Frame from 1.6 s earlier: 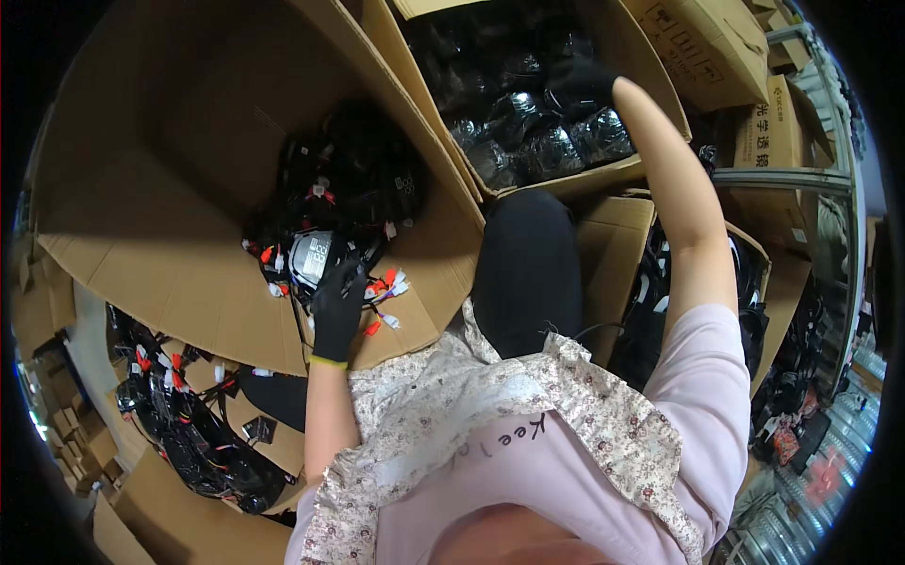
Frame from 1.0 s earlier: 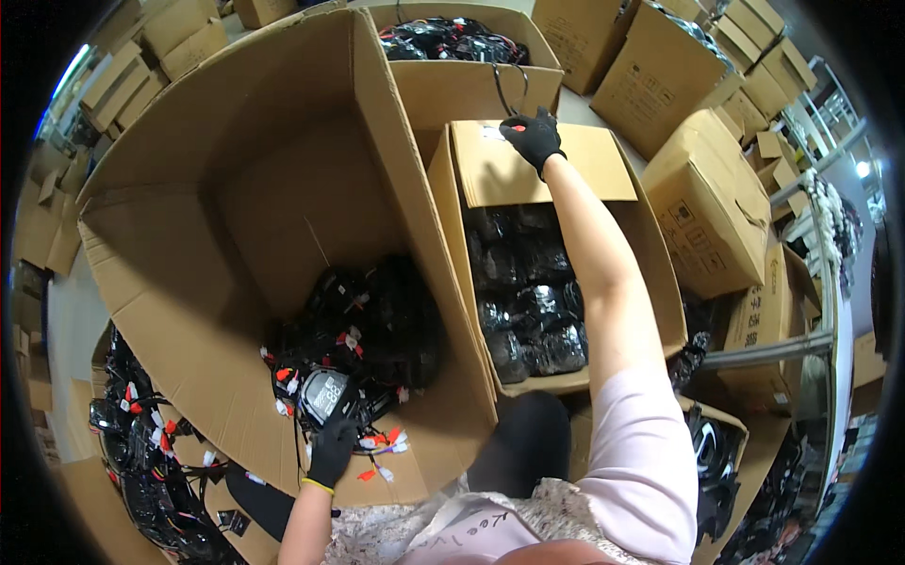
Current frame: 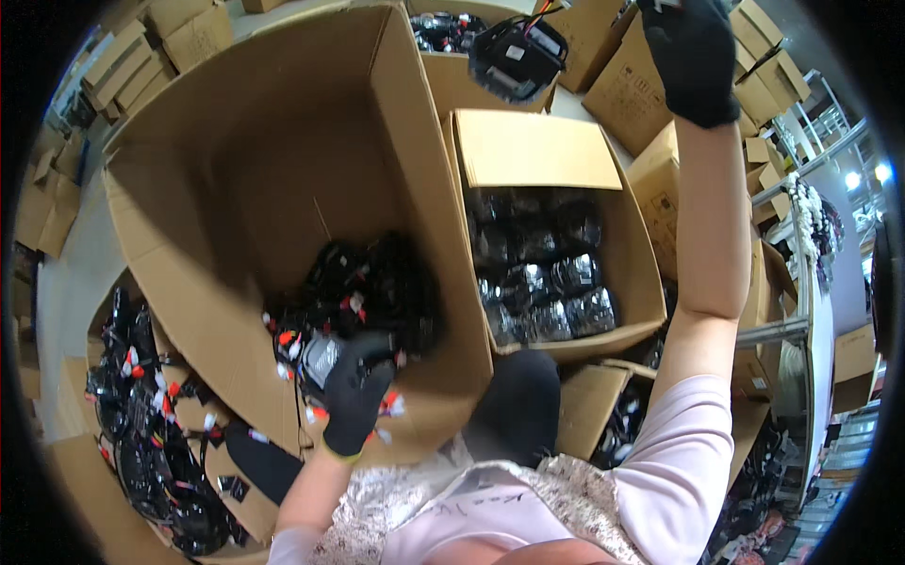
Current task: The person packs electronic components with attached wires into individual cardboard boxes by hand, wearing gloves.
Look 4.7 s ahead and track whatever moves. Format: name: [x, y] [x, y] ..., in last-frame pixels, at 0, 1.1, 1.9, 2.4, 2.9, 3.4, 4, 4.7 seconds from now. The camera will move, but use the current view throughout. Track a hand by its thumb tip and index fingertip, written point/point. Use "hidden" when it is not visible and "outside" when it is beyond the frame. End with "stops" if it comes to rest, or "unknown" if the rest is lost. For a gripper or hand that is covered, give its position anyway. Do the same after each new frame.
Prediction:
black digital display unit with wires: [516, 59] [484, 462] [469, 477] [484, 476] [468, 429] [380, 432] [362, 340] [370, 331]
left hand: [392, 374]/[379, 342] [408, 392]/[482, 380] [403, 470]/[450, 424] [438, 474]/[442, 440] [427, 430]/[424, 412] [336, 408]/[363, 390] [407, 308]/[393, 310] [377, 291]/[385, 299]
right hand: outside [813, 398]/[791, 377] [489, 472]/[480, 428] [489, 472]/[468, 440] [494, 449]/[461, 460] [597, 418]/[589, 414] [499, 101]/[503, 68] [472, 57]/[482, 65]

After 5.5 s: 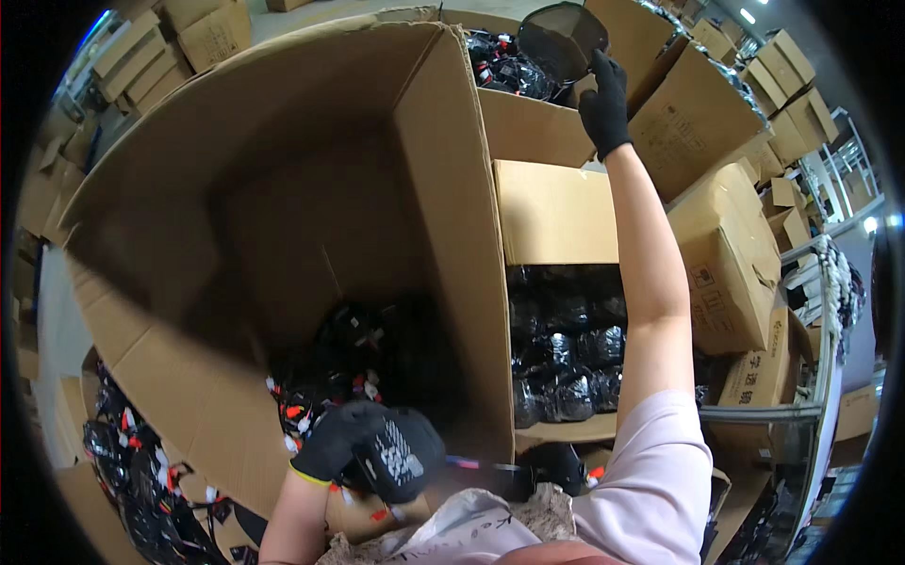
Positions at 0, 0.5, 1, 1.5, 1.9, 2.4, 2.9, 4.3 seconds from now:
black digital display unit with wires: [396, 453] [412, 531] outside outside outside outside outside outside
film-wrapped tinted cover: [561, 41] [677, 389] outside outside outside outside outside outside
left hand: [377, 420]/[386, 418] [356, 533]/[367, 494] outside outside outside/[396, 563] outside outside outside
right hand: [586, 85]/[595, 53] [674, 434]/[695, 418] outside/[452, 556] [465, 563]/[453, 550] outside/[460, 561] outside outside outside

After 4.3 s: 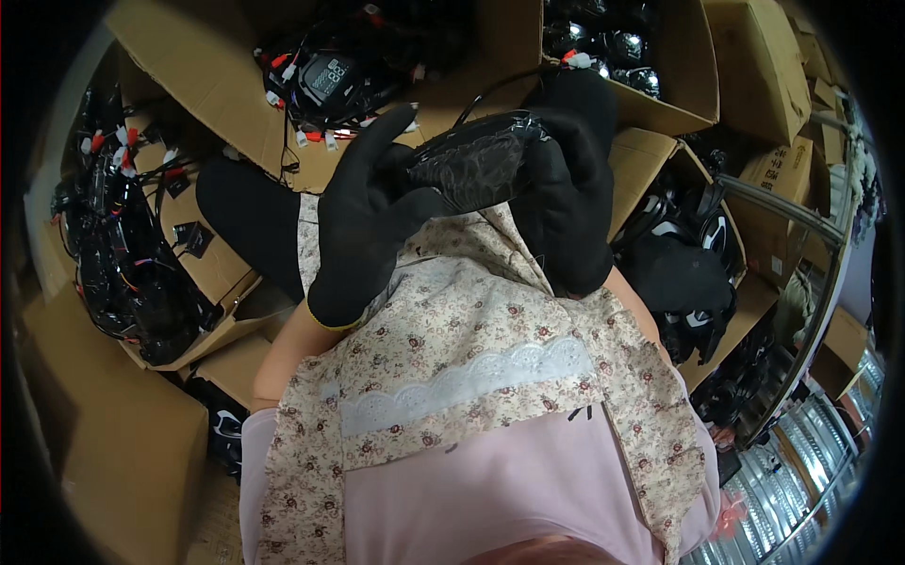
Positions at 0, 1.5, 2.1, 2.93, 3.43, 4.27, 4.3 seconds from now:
black digital display unit with wires: [474, 155] [467, 174] [476, 183] [446, 146] [462, 189] [184, 156] [185, 160]
film-wrapped tinted cover: [477, 165] [471, 173] hidden hidden hidden [181, 148] [182, 153]
left hand: [446, 189]/[420, 130] [440, 176]/[449, 135] [461, 216]/[459, 171] [428, 196]/[412, 145] [457, 223]/[454, 160] [116, 200]/[128, 138] [121, 199]/[138, 137]
right hand: [523, 148]/[522, 123] [478, 202]/[493, 155] [470, 196]/[497, 137] [496, 171]/[530, 115] [454, 222]/[471, 197] [504, 143]/[491, 125] [513, 131]/[498, 118]

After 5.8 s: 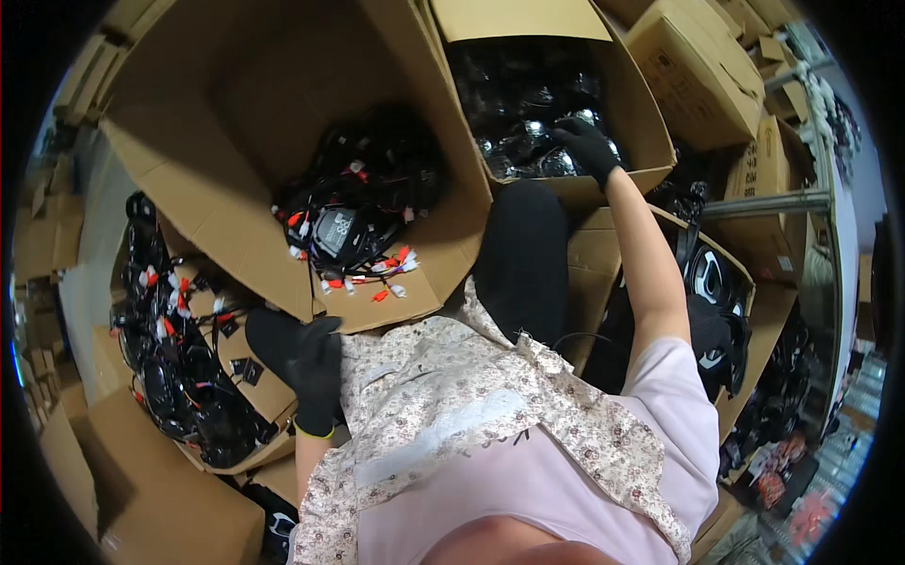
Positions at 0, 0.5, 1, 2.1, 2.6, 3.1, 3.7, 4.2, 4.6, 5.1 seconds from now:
stack of film-wrapped tinted covers: hidden hidden hidden [528, 151] [563, 80] [602, 85] [579, 121] [515, 65] [521, 72] [560, 60]
small stack of film-wrapped tinted covers: hidden hidden hidden hidden hidden hidden hidden [570, 78] [573, 83] [604, 80]
left hand: [328, 337]/[325, 322] [389, 245]/[386, 235] [402, 234]/[402, 224] [521, 143]/[513, 143] [551, 92]/[555, 89] [576, 99]/[586, 91] [571, 108]/[564, 110] [529, 90]/[523, 77] [509, 72]/[507, 74] [537, 58]/[538, 60]
right hand: [556, 136]/[554, 127] [548, 136]/[547, 132] [542, 138]/[551, 134] [560, 143]/[561, 136] [633, 101]/[633, 88] [636, 84]/[632, 63] [592, 107]/[580, 83] [574, 94]/[570, 91] [581, 78]/[570, 94] [604, 71]/[600, 71]

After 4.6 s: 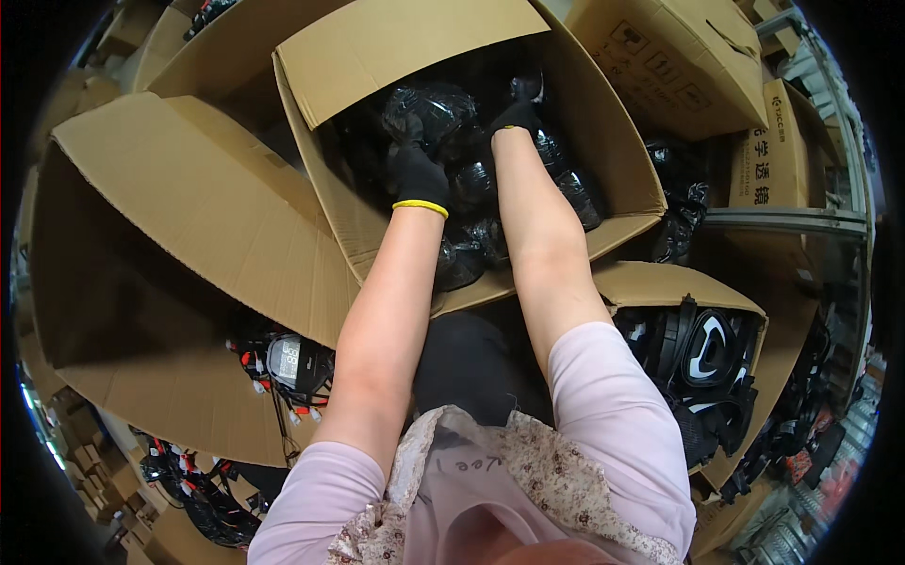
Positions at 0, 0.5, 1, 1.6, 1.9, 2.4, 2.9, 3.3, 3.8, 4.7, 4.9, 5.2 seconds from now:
stack of film-wrapped tinted covers: [428, 117] [462, 109] [314, 348] [438, 465] [474, 476] [476, 462] [470, 459] [474, 472] stops
small stack of film-wrapped tinted covers: [520, 88] [559, 79] [584, 149] [449, 482] [473, 494] hidden hidden hidden hidden hidden hidden hidden
stack of film-wrapped tinted covers: hidden hidden hidden hidden hidden [534, 180] [520, 168] [479, 448] [425, 444] [447, 427] stops
film-wrapped tinted cover: hidden hidden hidden hidden hidden hidden hidden hidden [446, 411] [306, 442] [296, 386] [300, 373]
left hand: [414, 121]/[418, 117] [426, 118]/[437, 107] [264, 376]/[283, 329] [371, 491]/[390, 457] [453, 505]/[441, 467] [453, 494]/[436, 448] [431, 481]/[429, 441] [403, 417]/[406, 378] [420, 417]/[440, 405] [412, 406]/[417, 392] [312, 349]/[306, 340] [306, 334]/[295, 321]
right hand: [529, 79]/[521, 100] [555, 68]/[552, 66] [650, 145]/[615, 121] [461, 462]/[442, 437] [467, 456]/[447, 452] [533, 178]/[538, 145] [537, 168]/[518, 145] [521, 402]/[462, 379] [475, 437]/[413, 398] [315, 430]/[267, 448] [319, 416]/[279, 356] [321, 409]/[288, 331]

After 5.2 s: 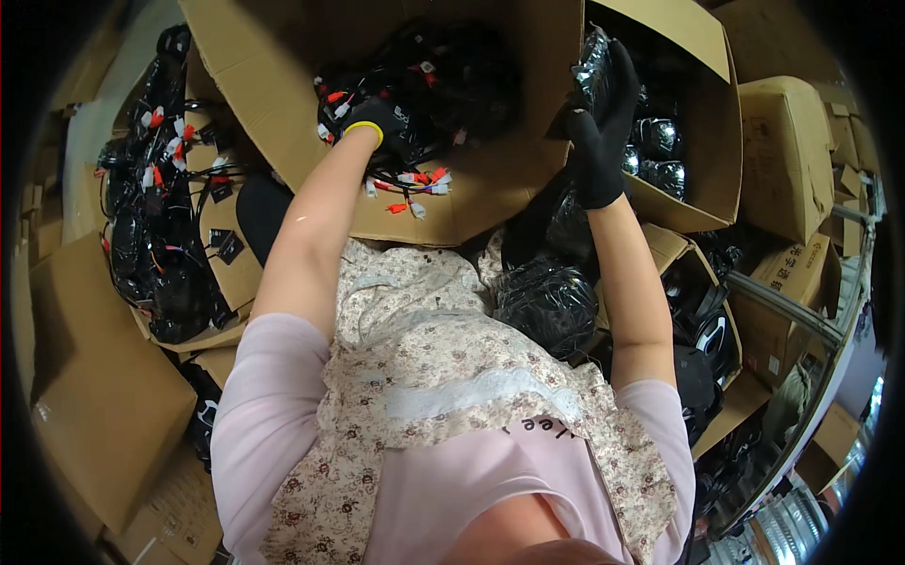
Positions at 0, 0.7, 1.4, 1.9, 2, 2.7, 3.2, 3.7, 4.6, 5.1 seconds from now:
film-wrapped tinted cover: [591, 71] [601, 68] [595, 72] [578, 76] [569, 81] [539, 85] [512, 82] [499, 108] [494, 94] [478, 86]
black digital display unit with wires: hidden hidden [324, 13] outside [429, 26] [528, 89] [505, 91] [495, 114] [486, 102] [474, 92]
left hand: [395, 121]/[385, 108] [497, 107]/[503, 93] [308, 33]/[317, 17] [313, 28]/[314, 0] [406, 57]/[403, 33] [500, 120]/[506, 96] [480, 111]/[472, 104] [480, 127]/[469, 109] [488, 111]/[484, 63] [449, 96]/[453, 70]
right hand: [567, 107]/[619, 46] [584, 112]/[619, 53] [574, 111]/[613, 47] [553, 115]/[606, 50] [534, 122]/[601, 50] unknown

